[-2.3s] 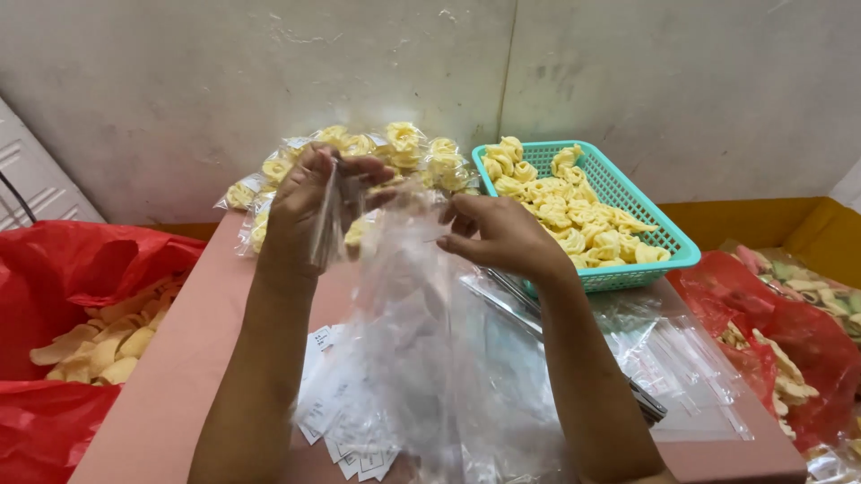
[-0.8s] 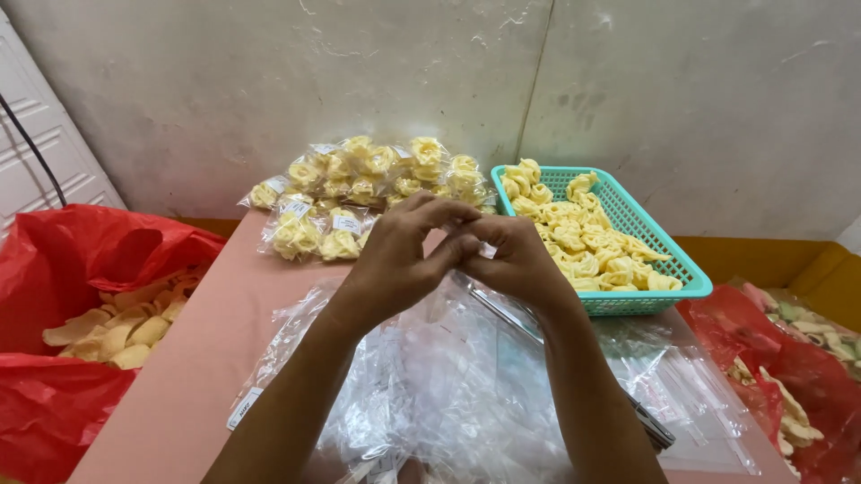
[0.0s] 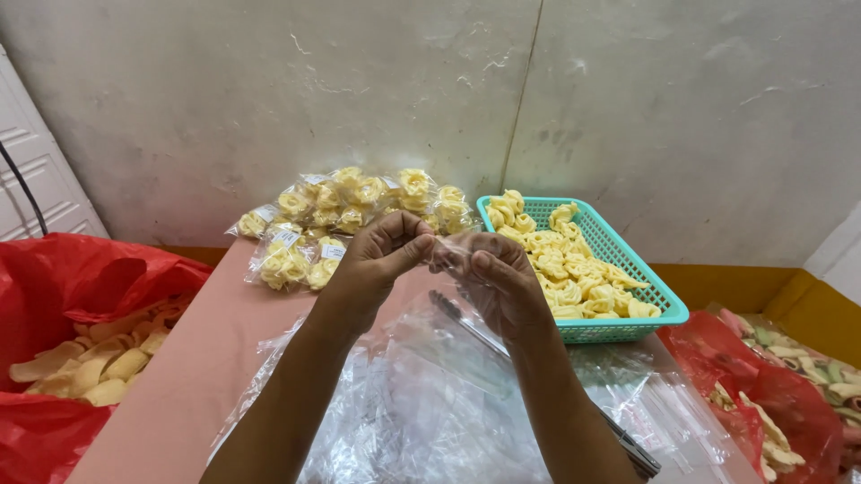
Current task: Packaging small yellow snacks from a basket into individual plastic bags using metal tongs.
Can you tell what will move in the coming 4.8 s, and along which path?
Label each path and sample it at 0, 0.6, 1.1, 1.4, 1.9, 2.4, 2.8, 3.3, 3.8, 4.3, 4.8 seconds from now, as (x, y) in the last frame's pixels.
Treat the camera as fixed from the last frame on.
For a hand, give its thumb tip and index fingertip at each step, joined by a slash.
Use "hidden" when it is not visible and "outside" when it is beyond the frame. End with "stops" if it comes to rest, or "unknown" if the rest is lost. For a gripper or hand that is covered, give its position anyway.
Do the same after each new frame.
metal tongs: (503, 350) (503, 350) (503, 350) (503, 350) (503, 350) (503, 350) (503, 350) (503, 350) (506, 358) (540, 348) (593, 269)
small clear plastic bag: (455, 253) (417, 301) (462, 303) (464, 284) (483, 289) (456, 300) (179, 247) (229, 237) (277, 228) (326, 225) (318, 221)
pile of clear plastic bags: (424, 403) (424, 403) (424, 403) (424, 403) (424, 403) (424, 403) (424, 403) (362, 426) (372, 423) stops
left hand: (435, 235)/(435, 241) (470, 255)/(480, 259) (365, 272)/(433, 235) (443, 348)/(467, 242) (431, 348)/(464, 271) (431, 354)/(461, 250) (220, 274)/(172, 224) unknown
right hand: (466, 243)/(468, 260) (530, 365)/(410, 318) (442, 320)/(410, 333) (451, 294)/(414, 301) (473, 297)/(447, 329) (426, 344)/(405, 327) outside/(340, 404) (381, 422)/(362, 399) (536, 391)/(542, 356) (570, 374)/(578, 342) (601, 279)/(627, 284)

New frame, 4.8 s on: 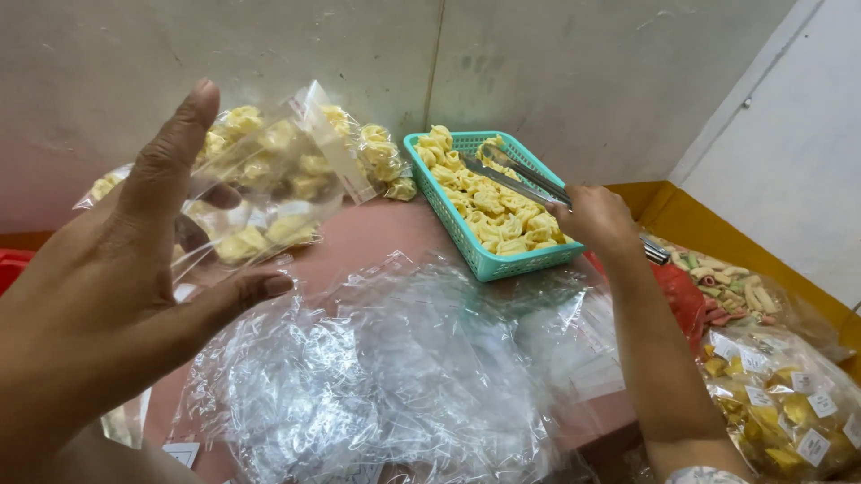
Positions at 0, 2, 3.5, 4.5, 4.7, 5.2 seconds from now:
metal tongs: (549, 196) (682, 269) (619, 269) (588, 286) (586, 302) (562, 319)
small clear plastic bag: (276, 168) (436, 296) (366, 243) (373, 289) (370, 298) (313, 320)
yellow rosette snack: hidden (468, 247) (349, 255) (343, 302) (335, 308) (258, 306)
left hand: (286, 291)/(202, 80) (392, 342)/(453, 293) (378, 289)/(408, 236) (441, 257)/(463, 259) (423, 247)/(467, 238) (474, 279)/(517, 252)
right hand: (549, 205)/(570, 207) (848, 309)/outside (767, 310)/(735, 235) (652, 316)/(607, 266) (672, 325)/(634, 265) (569, 329)/(533, 293)

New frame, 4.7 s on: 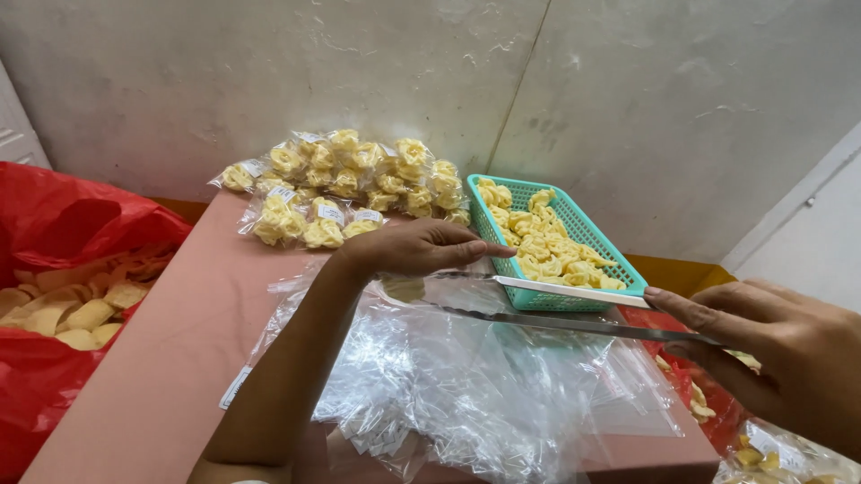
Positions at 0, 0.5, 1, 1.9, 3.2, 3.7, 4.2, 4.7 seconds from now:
metal tongs: (605, 312) (584, 316) (566, 290) (596, 249) (621, 225) (578, 240) (599, 230) (597, 225)
small clear plastic bag: (430, 285) (392, 284) (355, 291) (377, 239) (378, 217) (393, 227) (389, 226) (376, 217)
yellow rosette snack: (402, 286) (357, 264) (355, 292) (352, 266) (347, 260) (359, 267) (359, 265) (348, 257)
yellow rosette snack: hidden hidden hidden hidden hidden hidden (531, 162) (489, 143)
yellow rosette snack: hidden hidden hidden hidden (515, 159) (493, 189) (501, 196) (501, 196)
left hand: (481, 251)/(515, 254) (519, 275)/(555, 265) (405, 283)/(400, 228) (369, 276)/(359, 243) (350, 269)/(364, 245) (363, 277)/(375, 253) (364, 276)/(375, 251) (352, 266)/(357, 242)
right hand: (678, 350)/(651, 293) (589, 336)/(563, 300) (578, 305)/(564, 281) (588, 247)/(599, 252) (635, 236)/(634, 232) (570, 239)/(584, 232) (600, 231)/(602, 230) (625, 245)/(614, 227)

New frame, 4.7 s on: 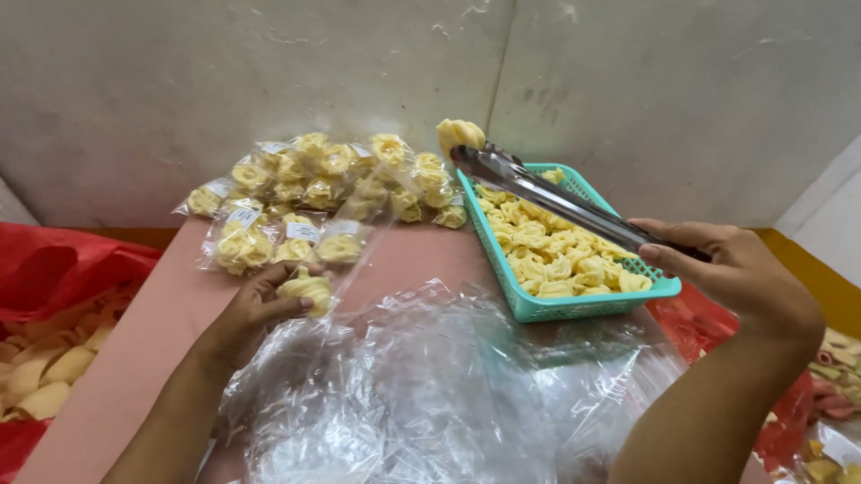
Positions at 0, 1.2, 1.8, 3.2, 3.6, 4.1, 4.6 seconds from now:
metal tongs: (605, 226) (561, 282) (537, 282) (510, 172) (457, 334) (509, 294) hidden
small clear plastic bag: (336, 242) (308, 260) (298, 264) (226, 194) (251, 226) (298, 341) (298, 341)
yellow rosette snack: (307, 293) (237, 269) (243, 280) (226, 257) (223, 277) (255, 380) (255, 380)
yellow rosette snack: (460, 137) (343, 262) (282, 268) (209, 221) (227, 247) (281, 359) (281, 359)
left hand: (310, 305)/(319, 272) (245, 288)/(243, 256) (242, 279)/(246, 262) (222, 270)/(216, 233) (228, 292)/(229, 258) (202, 392)/(182, 366) (195, 460)/(185, 455)
right hand: (644, 252)/(629, 226) (565, 312)/(545, 270) (538, 316)/(520, 266) (548, 202)/(530, 218) (515, 346)/(486, 305) (583, 316)/(563, 266) unknown

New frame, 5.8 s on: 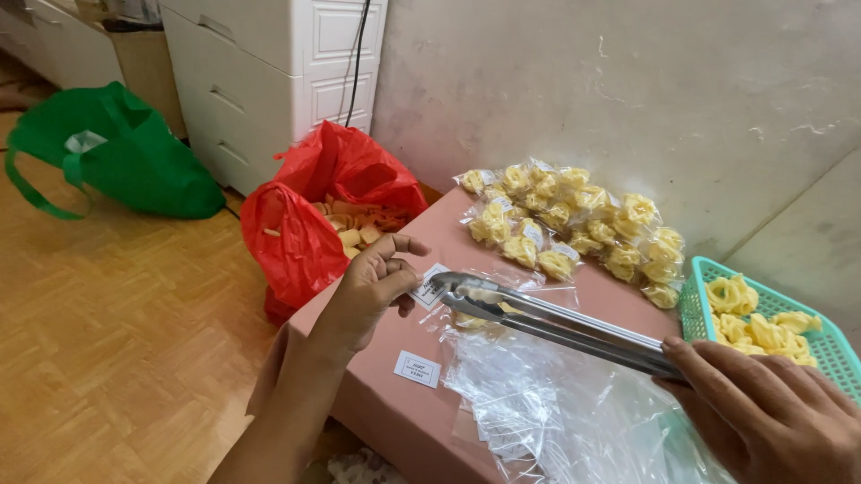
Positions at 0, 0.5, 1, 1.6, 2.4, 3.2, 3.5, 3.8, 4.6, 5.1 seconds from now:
metal tongs: (619, 344) (815, 375) (836, 376) (821, 360) (780, 358) (761, 344) (812, 328) outside (724, 461) outside
small clear plastic bag: (491, 309) (491, 309) (487, 305) (547, 242) (553, 271) (549, 265) (562, 235) (517, 231) (554, 269) (576, 299)
yellow rosette snack: (467, 317) (467, 317) (467, 311) (513, 252) (527, 267) (523, 267) (532, 249) (518, 267) (537, 301) (556, 334)
yellow rosette snack: (510, 304) (510, 304) (506, 307) (547, 248) (554, 268) (547, 266) (571, 249) (525, 237) (560, 277) (580, 310)
small white paper label: (430, 285) (616, 245) (643, 239) (642, 240) (592, 269) (541, 247) (547, 226) (545, 227) (575, 245) hidden
left hand: (419, 275)/(426, 252) (489, 285)/(488, 267) (483, 313)/(485, 297) (519, 277)/(527, 242) (536, 289)/(540, 257) (533, 280)/(540, 255) (540, 271)/(535, 241) (533, 252)/(522, 226) (556, 262)/(568, 259) (581, 292)/(593, 278)
right hand: (670, 387)/(673, 340) (843, 415)/(858, 386) outside/(853, 396) (860, 404)/outside (749, 368)/(763, 345) (740, 366)/(756, 331) (822, 377)/(854, 337) outside outside (597, 298)/(602, 287)

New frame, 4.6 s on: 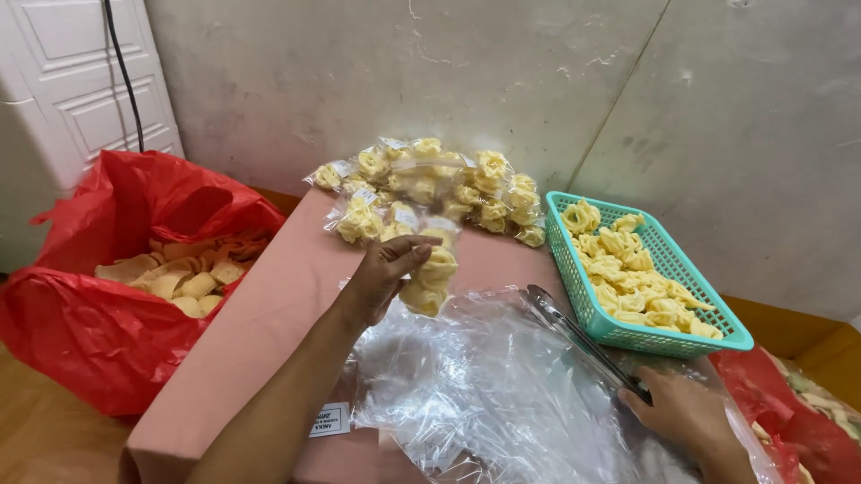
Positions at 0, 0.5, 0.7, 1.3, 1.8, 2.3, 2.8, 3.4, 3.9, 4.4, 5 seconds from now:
metal tongs: (612, 370) (645, 395) stops
small clear plastic bag: (429, 255) (460, 279) (468, 275) (472, 295) (494, 291) (457, 275) (515, 233) (425, 227) stops
yellow rosette snack: (422, 296) (450, 324) (458, 320) (464, 326) (483, 307) (449, 290) (513, 253) (437, 244) stops
yellow rosette snack: (436, 266) (465, 294) (471, 285) (474, 292) (502, 280) (463, 264) (516, 227) (421, 221) stops
small white paper label: (440, 229) hidden hidden hidden hidden hidden (516, 212) (434, 199) hidden hidden hidden
small clear plastic bag: hidden hidden hidden (366, 282) (366, 282) (366, 282) (366, 282) (366, 282) (366, 282) (366, 282) (502, 298)
left hand: (428, 250)/(440, 241) (461, 274)/(467, 255) (456, 265)/(465, 249) (453, 275)/(462, 256) (428, 265)/(438, 258) (471, 303)/(456, 275) (455, 288)/(444, 251) (351, 286)/(342, 273) (372, 282)/(364, 260) (427, 287)/(404, 226) (479, 294)/(473, 279)
right hand: (622, 390)/(635, 376) (475, 276)/(478, 260) (485, 264)/(481, 256) (502, 274)/(496, 261) (532, 276)/(520, 291) (500, 295)/(493, 268) (517, 232)/(525, 229) (428, 206)/(441, 214) (433, 276)/(442, 263) outside/(515, 413) outside/(566, 394)

